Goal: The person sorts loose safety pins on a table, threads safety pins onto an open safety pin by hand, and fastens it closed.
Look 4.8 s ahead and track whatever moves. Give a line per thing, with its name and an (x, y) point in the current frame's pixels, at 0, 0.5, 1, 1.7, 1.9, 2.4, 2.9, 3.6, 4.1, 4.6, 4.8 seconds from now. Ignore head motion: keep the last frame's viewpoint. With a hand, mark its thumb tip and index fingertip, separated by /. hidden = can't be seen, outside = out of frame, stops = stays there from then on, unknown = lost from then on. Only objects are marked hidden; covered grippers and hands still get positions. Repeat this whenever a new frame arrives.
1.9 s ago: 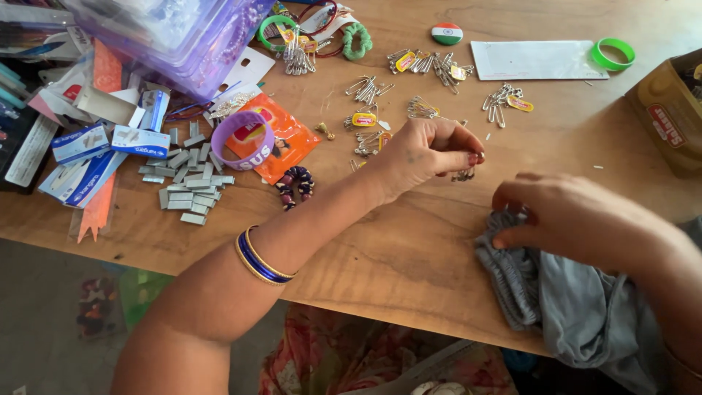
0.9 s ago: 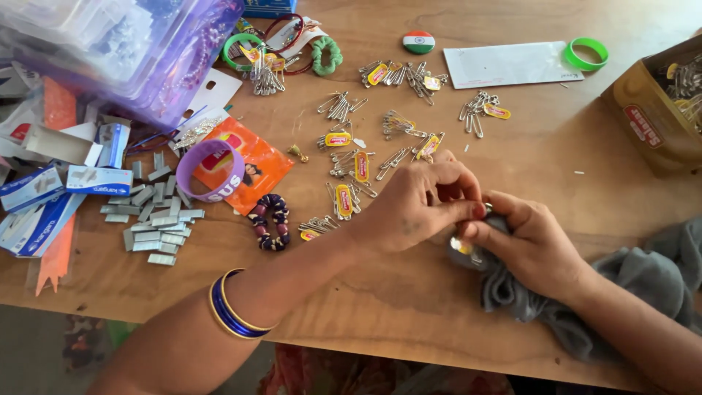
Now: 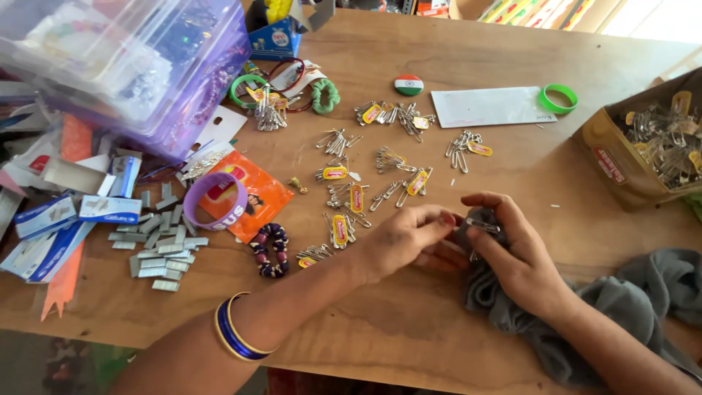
bunch of safety pins with yellow tag: (480, 228) (462, 256) (453, 222) (455, 214) (458, 210) (466, 217) (486, 194) hidden hidden hidden hidden
grey cloth: (592, 313) (590, 304) (567, 299) (567, 313) (573, 314) (590, 328) (572, 314) (572, 314) (617, 330) (680, 334) (680, 334)
left hand: (448, 220)/(464, 228) (454, 271)/(466, 247) (448, 233)/(460, 219) (438, 203)/(448, 205) (448, 218)/(450, 205) (445, 212)/(448, 207) (443, 197)/(445, 195) (413, 159)/(413, 153) (413, 159)/(411, 153) (416, 163)/(415, 159) (414, 164)/(415, 161)
right hand: (475, 231)/(468, 206) (461, 223)/(453, 227) (461, 233)/(458, 209) (470, 221)/(470, 206) (472, 220)/(478, 222) (475, 226)/(475, 205) (505, 198)/(498, 189) outside (482, 254)/(471, 222) (554, 170)/(545, 148) (496, 157)/(466, 135)

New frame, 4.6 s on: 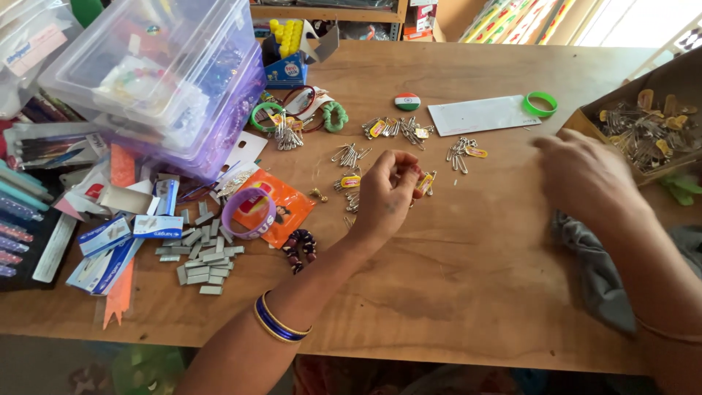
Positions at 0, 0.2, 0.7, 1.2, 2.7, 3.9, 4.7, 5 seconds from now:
bunch of safety pins with yellow tag: (466, 151) (466, 151) (459, 199) (467, 211) (449, 218) (447, 226) (442, 217) (444, 217)
left hand: (417, 167)/(416, 164) (415, 167)/(416, 165) (416, 173)/(415, 170) (427, 196)/(426, 189) (444, 213)/(448, 202) (450, 220)/(453, 215) (437, 205)/(439, 207) (437, 206)/(439, 208)
right hand: (539, 165)/(530, 146) (488, 158)/(459, 140) (482, 200)/(462, 191) (479, 203)/(471, 195) (480, 187)/(475, 193) (466, 213)/(465, 216) (464, 213)/(453, 216) (465, 210)/(454, 214)

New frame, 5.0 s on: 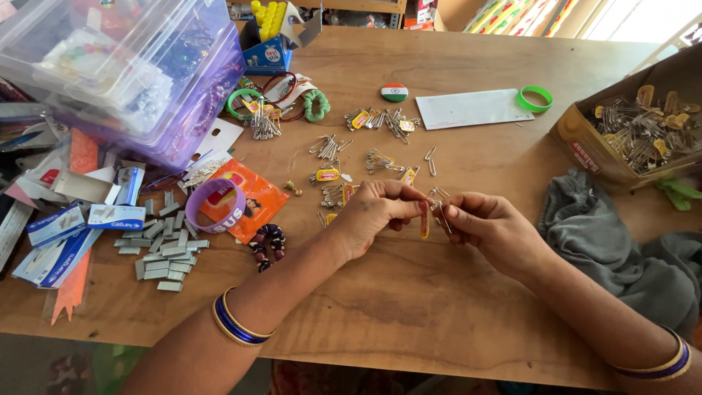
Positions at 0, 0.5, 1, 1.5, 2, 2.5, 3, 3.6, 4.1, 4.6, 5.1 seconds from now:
bunch of safety pins with yellow tag: (431, 216) (432, 217) (433, 217) (438, 221) (425, 206) (417, 206) (419, 206) (423, 205) (422, 207) stops
left hand: (423, 204)/(425, 206) (424, 205)/(426, 207) (428, 209)/(431, 208) (434, 212)/(438, 211) (424, 198)/(425, 197) (416, 193)/(417, 192) (419, 198)/(421, 196) (420, 196)/(422, 195) (420, 196)/(420, 194) (420, 197)/(420, 196) (424, 201)/(423, 201)
right hand: (452, 209)/(441, 213) (451, 210)/(439, 214) (451, 212)/(449, 202) (454, 215)/(456, 209) (449, 213)/(451, 206) (452, 209)/(448, 219) (451, 212)/(448, 229) (451, 213)/(446, 228) (467, 218)/(467, 210) (471, 221)/(469, 214) (466, 211)/(458, 202)

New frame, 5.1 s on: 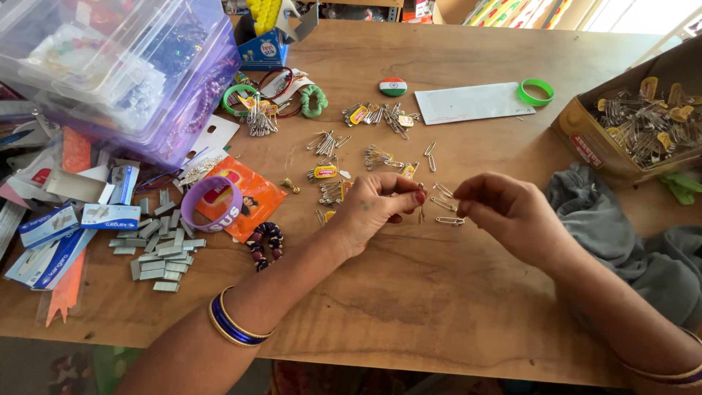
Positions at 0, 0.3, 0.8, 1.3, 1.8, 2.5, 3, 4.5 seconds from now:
right hand: (466, 206)/(457, 196) (458, 210)/(447, 199) (457, 213)/(445, 203) (466, 201)/(461, 194) (460, 210)/(457, 203) (452, 204)/(454, 204) (485, 174)/(488, 162) (480, 209)/(475, 196)

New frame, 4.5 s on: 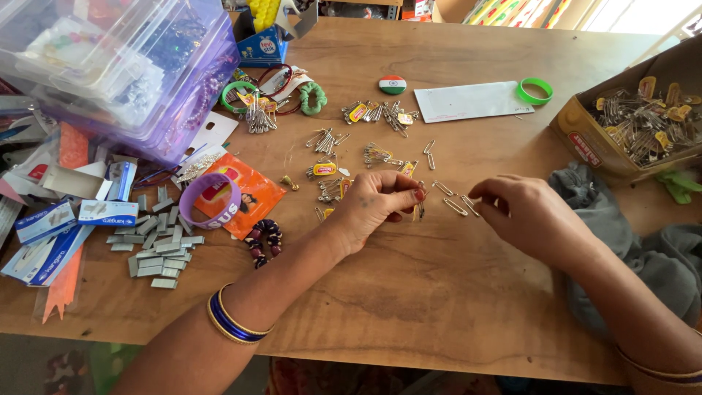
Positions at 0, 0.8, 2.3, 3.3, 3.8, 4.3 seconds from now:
silver safety pin: (455, 206) (455, 206) (455, 206) (437, 205) hidden hidden
silver safety pin: (471, 205) (433, 200) hidden hidden hidden hidden
right hand: (480, 207)/(476, 194) (448, 208)/(439, 205) (473, 205)/(477, 202) (446, 212)/(441, 215) (468, 210)/(469, 204) (462, 203)/(462, 202)

